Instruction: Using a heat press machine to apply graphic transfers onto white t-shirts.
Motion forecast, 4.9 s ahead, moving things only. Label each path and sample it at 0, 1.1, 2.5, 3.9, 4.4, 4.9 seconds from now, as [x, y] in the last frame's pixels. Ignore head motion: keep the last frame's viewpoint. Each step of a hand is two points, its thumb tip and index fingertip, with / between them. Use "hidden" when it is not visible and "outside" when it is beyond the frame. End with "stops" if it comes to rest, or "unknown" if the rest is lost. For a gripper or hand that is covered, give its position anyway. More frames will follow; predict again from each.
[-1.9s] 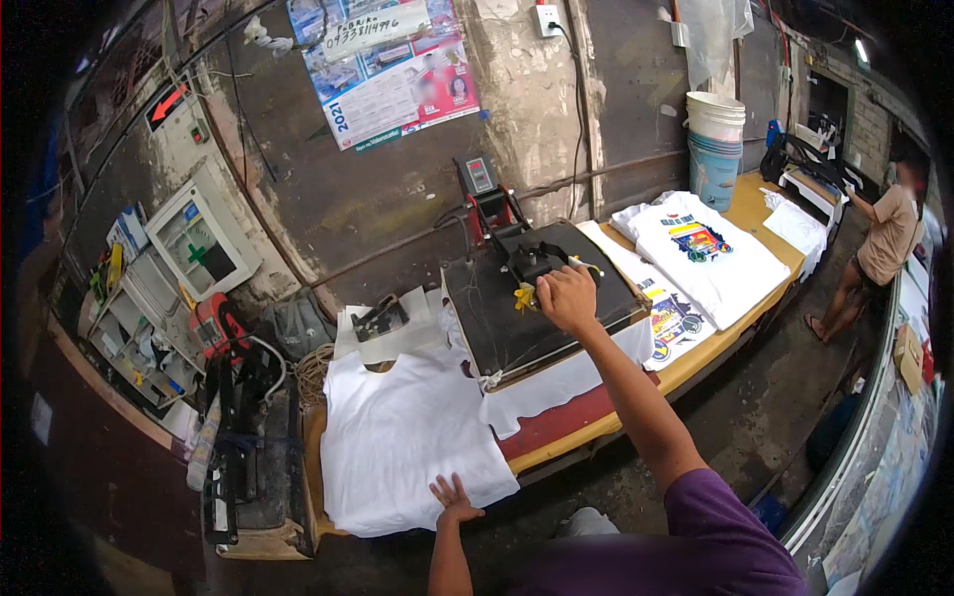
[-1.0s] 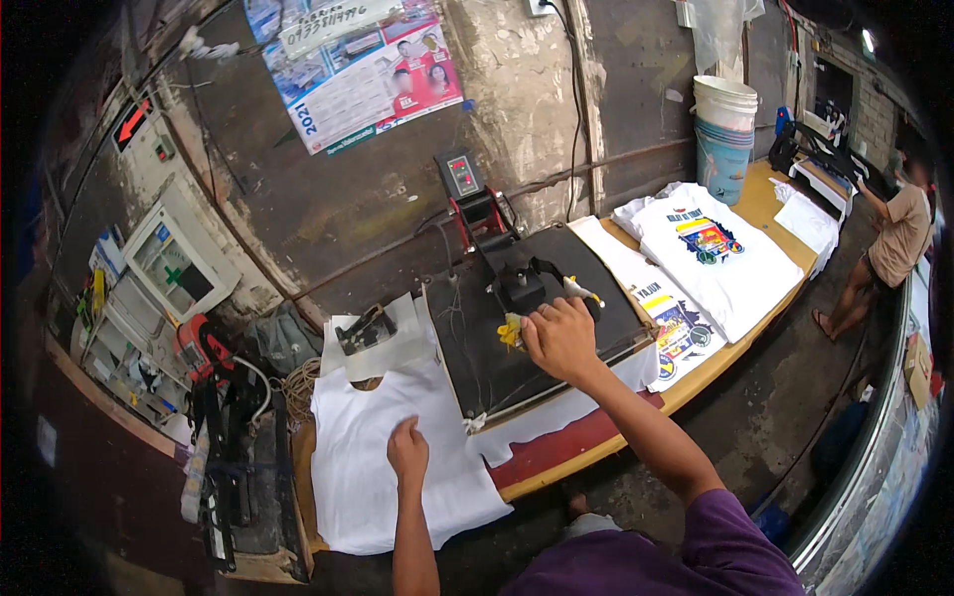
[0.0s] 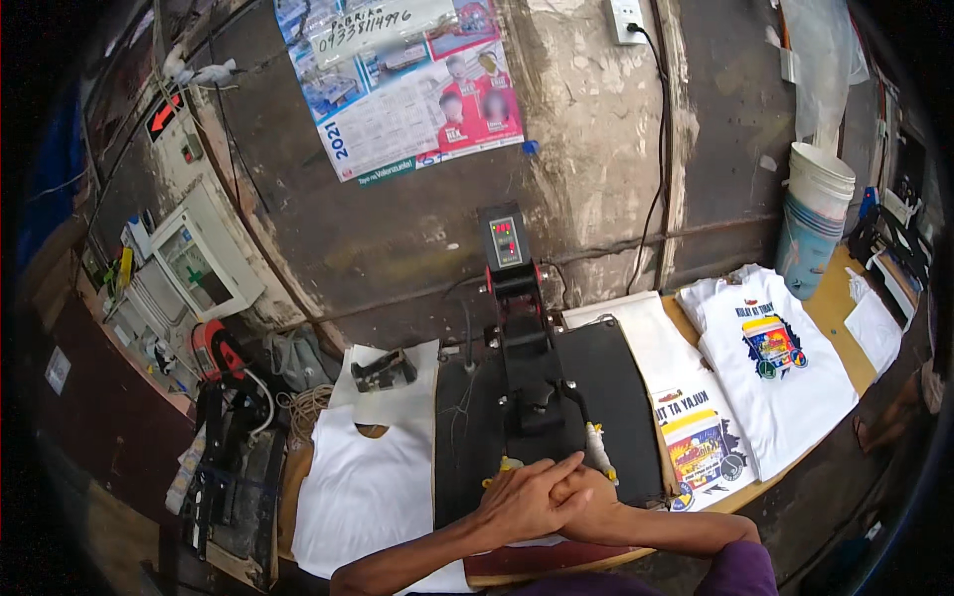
black heat press lid with lever handle: [544, 417] [488, 405] [533, 384] stops
white shirt with printed graphic: [558, 493] [558, 493] [558, 493] [558, 493] [537, 479] [557, 485]
used white transfer sheet: hidden [538, 473] [685, 288] [644, 325] stops
left hand: [586, 493]/[577, 449] [489, 531]/[488, 509] [659, 556]/[663, 549] [605, 562]/[605, 556] [408, 514]/[420, 501] [381, 565]/[366, 529]
right hand: [544, 504]/[548, 498] [490, 441]/[472, 407] [719, 310]/[720, 301] [638, 395]/[634, 402] [662, 457]/[632, 469] [733, 446]/[719, 438]

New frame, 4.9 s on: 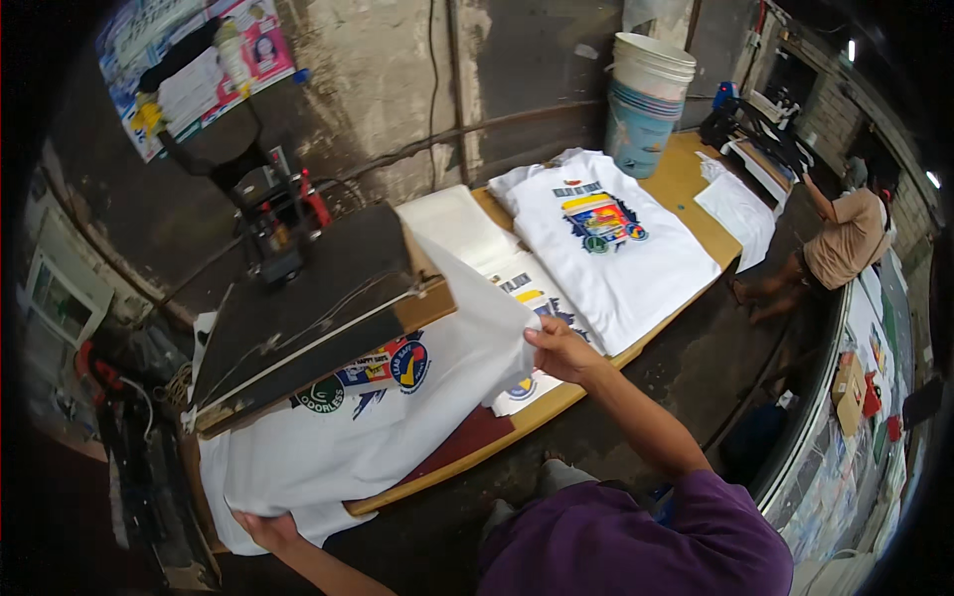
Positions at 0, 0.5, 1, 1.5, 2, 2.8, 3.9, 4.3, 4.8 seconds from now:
white shirt with printed graphic: [373, 395] [681, 281] [687, 211] [671, 155] [615, 226] [615, 252] [613, 246] [615, 213] [590, 244]
left hand: [248, 512]/[231, 482] [511, 385]/[465, 366] [585, 204]/[558, 179] [616, 172]/[582, 142] [571, 290]/[555, 271] [591, 347]/[578, 322] [598, 290]/[582, 268] [570, 201]/[553, 175] [528, 207]/[515, 197]
right hand: [539, 325]/[522, 319] [771, 185]/[773, 172] [737, 148]/[730, 136] [727, 137]/[719, 120] [686, 224]/[679, 211] [710, 267]/[700, 251] [657, 236]/[655, 218] [618, 172]/[613, 152] [578, 180]/[575, 177]

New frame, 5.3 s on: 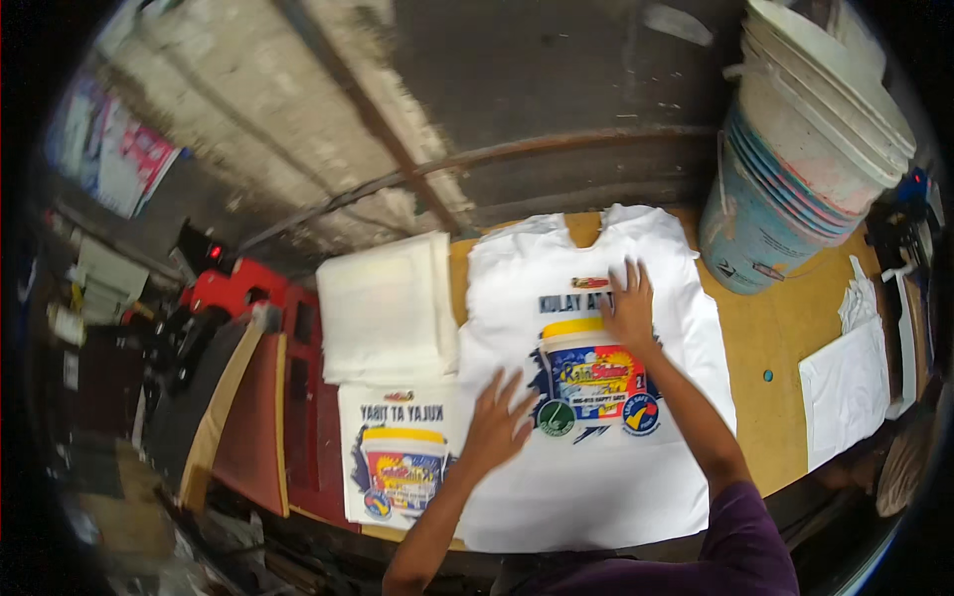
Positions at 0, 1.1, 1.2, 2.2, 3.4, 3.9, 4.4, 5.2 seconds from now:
plain white shirt: [227, 466] [227, 466] [227, 466] [226, 421] [223, 412] [202, 416] [198, 441] [180, 550]
left hand: [530, 421]/[536, 393] [382, 582]/[383, 570] [379, 579]/[381, 566] [241, 381]/[238, 370] [244, 385]/[246, 382] [221, 401]/[227, 399] [206, 463]/[202, 458] [185, 524]/[185, 522]
right hand: [607, 305]/[615, 274] [480, 516]/[478, 493] [483, 517]/[481, 493] [305, 521]/[301, 512] [240, 387]/[243, 392] [223, 430]/[223, 431] [238, 473]/[230, 465] [211, 559]/[211, 557]

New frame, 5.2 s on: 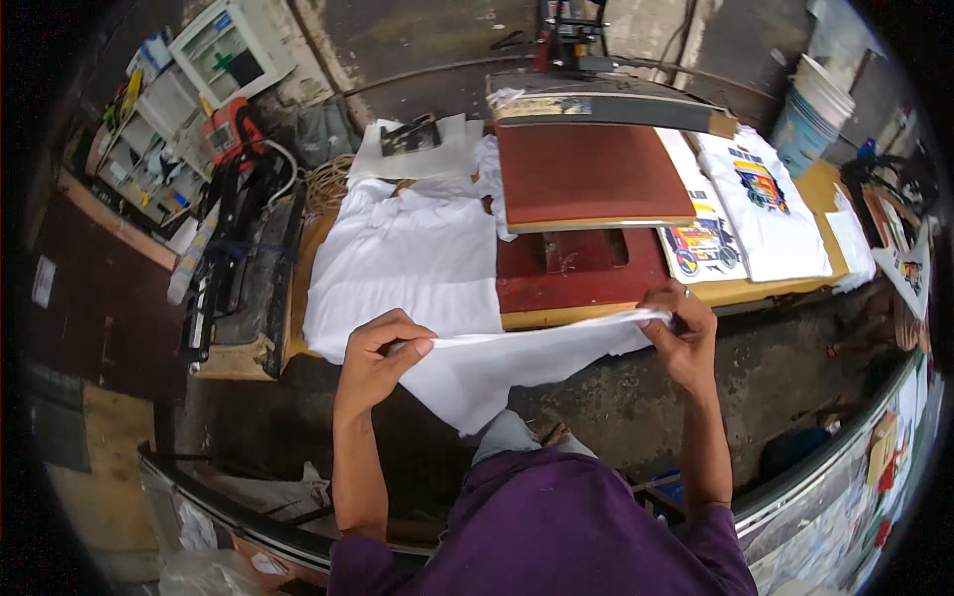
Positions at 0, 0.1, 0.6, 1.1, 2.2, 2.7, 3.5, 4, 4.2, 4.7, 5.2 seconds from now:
plain white shirt: [514, 365] [523, 352] [581, 331] [630, 313] [636, 303] [628, 275] [580, 221] [583, 231] [575, 237] [593, 208] [594, 229]
left hand: [430, 346]/[430, 340] [437, 330]/[437, 330] [435, 318]/[435, 309] [465, 286]/[468, 268] [484, 294]/[477, 261] [493, 302]/[463, 249] [456, 153]/[446, 147] [425, 230]/[417, 218] [434, 202]/[426, 191] [472, 217]/[472, 213] [489, 205]/[494, 203]
right hand: [634, 320]/[640, 309] [643, 320]/[651, 308] [738, 319]/[737, 303] [755, 250]/[751, 247] [743, 262]/[738, 243] [744, 273]/[742, 229] [682, 128]/[678, 124] [684, 153]/[683, 149] [681, 166]/[679, 162] [686, 209]/[678, 202] [688, 215]/[683, 211]

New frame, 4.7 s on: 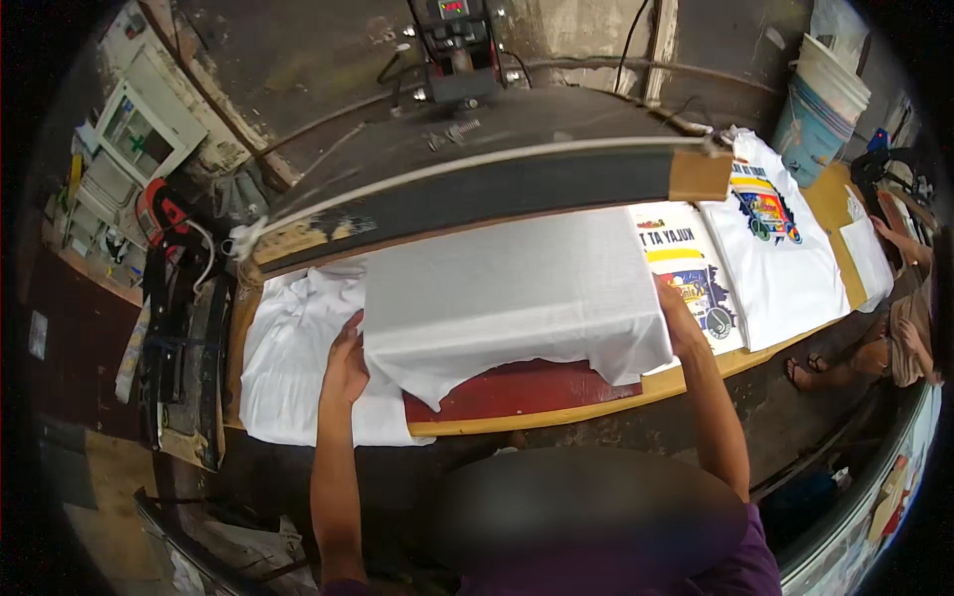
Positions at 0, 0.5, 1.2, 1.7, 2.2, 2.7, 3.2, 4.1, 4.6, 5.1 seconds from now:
plain white shirt: [510, 298] [512, 318] [503, 318] [521, 306] [516, 307] [493, 307] [559, 273] [516, 313] [499, 314] [493, 318]
left hand: [355, 327]/[365, 312] [386, 298]/[400, 289] [349, 308]/[349, 269] [337, 306]/[335, 274] [342, 309]/[343, 286] [318, 394]/[312, 369] [332, 486]/[324, 465] [345, 312]/[353, 305] [364, 273]/[366, 254] [354, 301]/[354, 264]
right hand: [651, 281]/[642, 266] [657, 283]/[653, 273] [649, 237]/[635, 229] [662, 263]/[653, 219] [664, 264]/[660, 229] [622, 195]/[613, 191] [563, 135]/[571, 134] [669, 260]/[663, 225] [681, 246]/[677, 228] [687, 254]/[683, 226]

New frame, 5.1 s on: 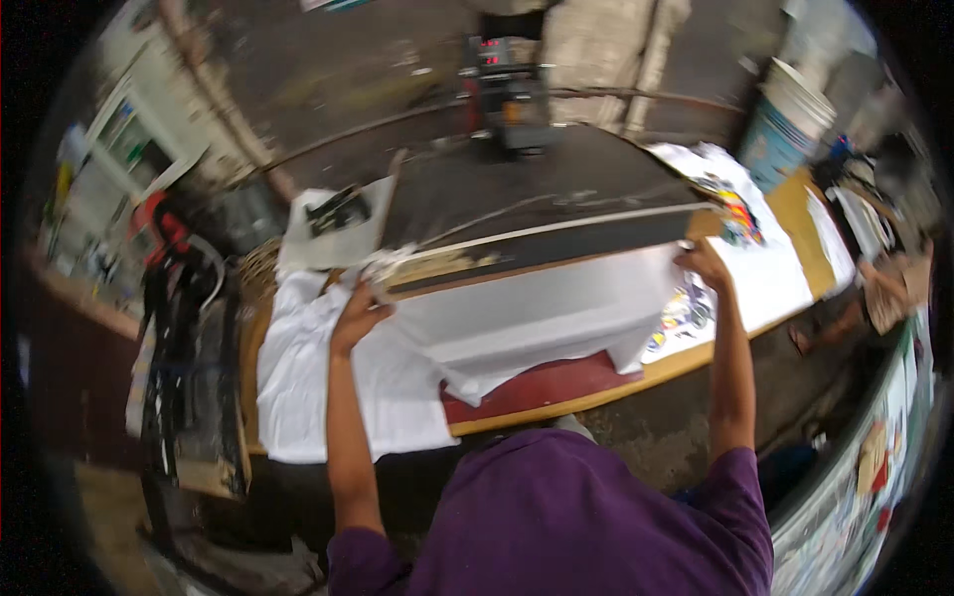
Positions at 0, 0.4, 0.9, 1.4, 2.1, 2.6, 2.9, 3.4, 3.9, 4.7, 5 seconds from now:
transfer sheet with mirrored graphic: [683, 310] [683, 310] [683, 310] [698, 311] [752, 308] [765, 383] [763, 465] [651, 434] [584, 335] [552, 281] [563, 292]
left hand: [393, 312]/[391, 277] [384, 318]/[383, 295] [395, 415]/[383, 394] [516, 441]/[512, 427] [639, 407]/[624, 391] [661, 413]/[640, 373] [647, 475]/[639, 436] [410, 423]/[460, 372] [466, 370]/[462, 345] [480, 304]/[471, 277] [536, 328]/[518, 295]
right hand: [678, 261]/[673, 239] [672, 281]/[667, 255] [682, 363]/[681, 348] [676, 364]/[671, 348] [717, 326]/[713, 318] [746, 404]/[750, 386] [775, 439]/[776, 417] [797, 331]/[765, 319] [657, 327]/[648, 313] [614, 275]/[612, 256] [582, 312]/[585, 276]

